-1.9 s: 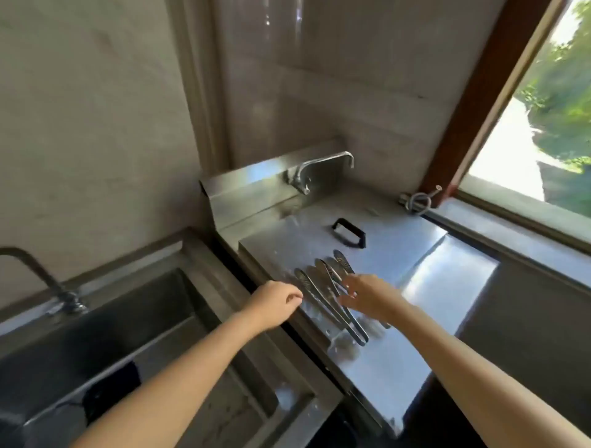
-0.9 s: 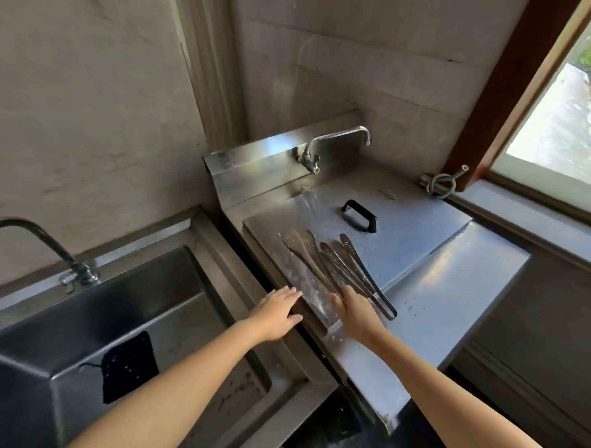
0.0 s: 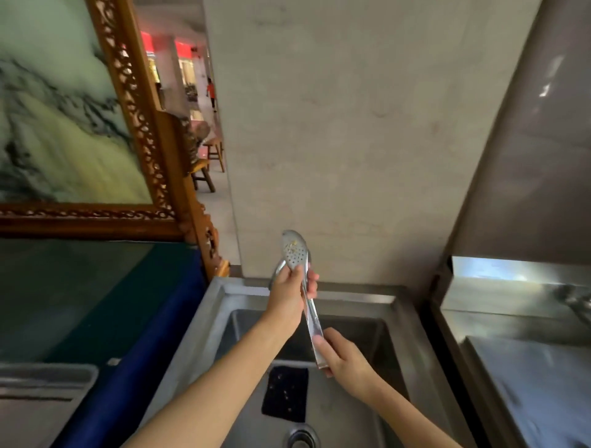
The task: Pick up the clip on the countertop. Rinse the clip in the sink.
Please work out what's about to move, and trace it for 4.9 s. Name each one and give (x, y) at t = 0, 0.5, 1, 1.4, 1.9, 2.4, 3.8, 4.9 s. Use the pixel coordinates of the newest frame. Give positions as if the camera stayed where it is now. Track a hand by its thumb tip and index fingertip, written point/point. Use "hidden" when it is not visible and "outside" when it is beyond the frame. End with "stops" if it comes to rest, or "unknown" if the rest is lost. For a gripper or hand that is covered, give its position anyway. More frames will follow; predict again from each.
perforated steel tongs: (306, 297) (231, 314) (246, 342) (252, 353) (259, 350) (263, 346) (263, 344) (262, 340)
left hand: (300, 266)/(311, 265) (230, 280)/(241, 285) (249, 314)/(255, 321) (256, 327)/(262, 334) (264, 324)/(270, 331) (269, 321)/(274, 327) (272, 315)/(278, 320) (270, 310)/(278, 318)
right hand: (313, 336)/(314, 352) (296, 305)/(297, 314) (295, 319)/(293, 305) (292, 315)/(296, 292) (305, 314)/(298, 291) (303, 311)/(296, 290) (270, 304)/(274, 301) (282, 287)/(278, 299)

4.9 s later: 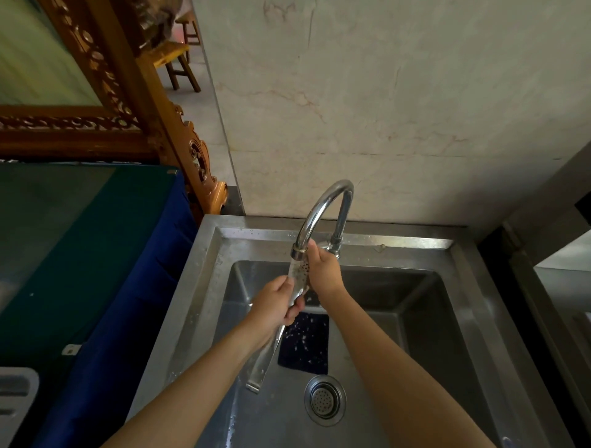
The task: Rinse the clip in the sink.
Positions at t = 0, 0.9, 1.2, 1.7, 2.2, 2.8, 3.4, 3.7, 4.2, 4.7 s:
perforated steel tongs: (281, 321) (309, 339) (304, 325) (308, 326) (311, 323) (297, 334) (302, 310) (308, 305) (306, 286) (306, 278)
left hand: (291, 279)/(304, 289) (302, 269)/(315, 278) (298, 248)/(312, 266) (295, 253)/(309, 265) (305, 258)/(314, 275) (292, 249)/(300, 271) (287, 236)/(294, 253) (291, 240)/(298, 255) (304, 258)/(314, 264) (313, 277)/(315, 278)
right hand: (307, 242)/(302, 261) (306, 261)/(302, 285) (308, 260)/(301, 278) (305, 255)/(301, 277) (314, 256)/(303, 274) (300, 266)/(292, 284) (291, 292)/(296, 307) (302, 318)/(313, 333) (312, 321)/(311, 315) (316, 310)/(312, 329)

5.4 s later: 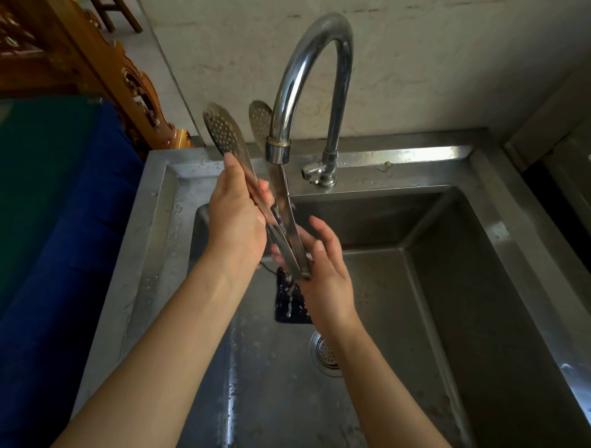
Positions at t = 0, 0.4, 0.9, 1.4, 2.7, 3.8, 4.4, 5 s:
perforated steel tongs: (268, 199) (257, 164) (280, 219) (280, 269) (314, 285) (311, 274) (309, 269) (294, 264)
left hand: (232, 154)/(251, 172) (212, 120)/(241, 127) (256, 163)/(274, 171) (247, 247)/(272, 234) (305, 225)/(301, 204) (292, 228)/(299, 221) (307, 218)/(308, 208) (276, 195)/(294, 202)
right hand: (315, 241)/(302, 222) (307, 199)/(268, 202) (280, 213)/(270, 223) (281, 239)/(264, 253) (313, 266)/(304, 290) (305, 273)/(313, 239) (296, 275)/(308, 280) (312, 190)/(313, 163)

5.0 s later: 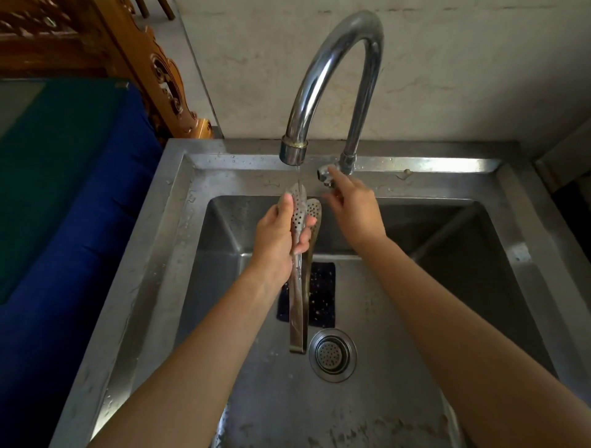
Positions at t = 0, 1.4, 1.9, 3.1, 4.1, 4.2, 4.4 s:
perforated steel tongs: (300, 266) (309, 259) (308, 283) (299, 251) (294, 175) (289, 168) (270, 159)
left hand: (288, 194)/(306, 203) (304, 207)/(310, 199) (296, 198)/(309, 207) (261, 160)/(277, 185) (290, 168)/(294, 171) (283, 164)/(287, 164) (265, 153)/(264, 151)
right hand: (326, 192)/(329, 164) (324, 228)/(319, 223) (306, 206)/(295, 229) (286, 207)/(289, 240) (301, 214)/(299, 226) (304, 218)/(303, 234) (305, 218)/(297, 232)

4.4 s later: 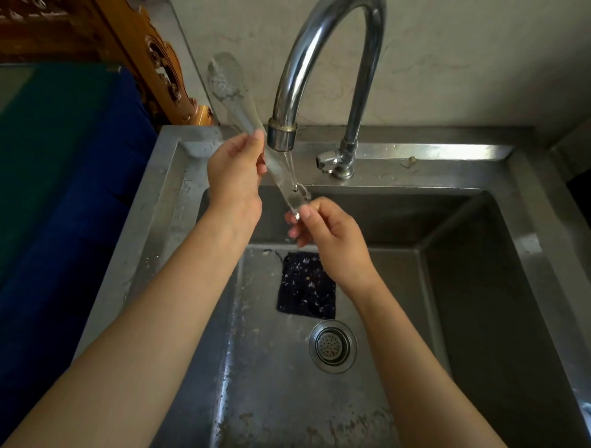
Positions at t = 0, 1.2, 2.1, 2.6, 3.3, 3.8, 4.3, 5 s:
perforated steel tongs: (264, 146) (299, 211) (315, 234) (310, 241) (312, 244) (309, 243) (296, 237) (287, 179)
left hand: (259, 140)/(257, 138) (293, 162)/(313, 187) (305, 146)/(321, 169) (300, 173)/(307, 170) (300, 166)/(312, 189) (316, 185)/(312, 191) (290, 174)/(305, 173) (277, 126)/(294, 136)
right hand: (301, 209)/(293, 224) (307, 250)/(313, 245) (315, 263)/(319, 290) (317, 288)/(325, 287) (315, 279)/(318, 302) (314, 281)/(326, 304) (300, 273)/(305, 297) (285, 216)/(289, 232)

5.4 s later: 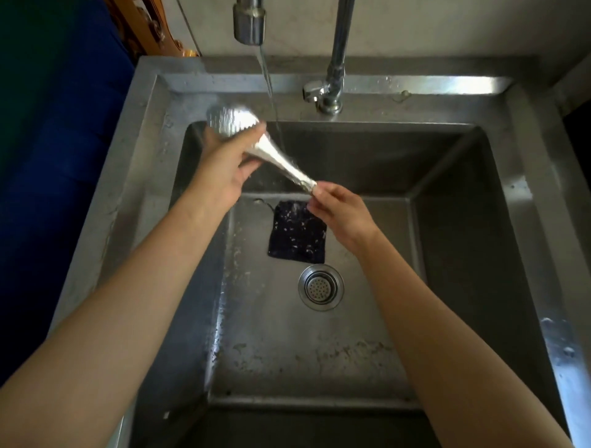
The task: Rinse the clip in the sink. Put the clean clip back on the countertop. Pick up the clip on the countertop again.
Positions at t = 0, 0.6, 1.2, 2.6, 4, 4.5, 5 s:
perforated steel tongs: (269, 151) (340, 251) (370, 259) hidden (382, 287) stops
perforated steel tongs: hidden hidden hidden outside hidden hidden (132, 38)
left hand: (265, 133)/(248, 120) (301, 232)/(297, 220) (307, 276)/(293, 250) outside unknown
right hand: (314, 190)/(312, 187) (350, 282)/(351, 276) (377, 287)/(387, 279) outside unknown

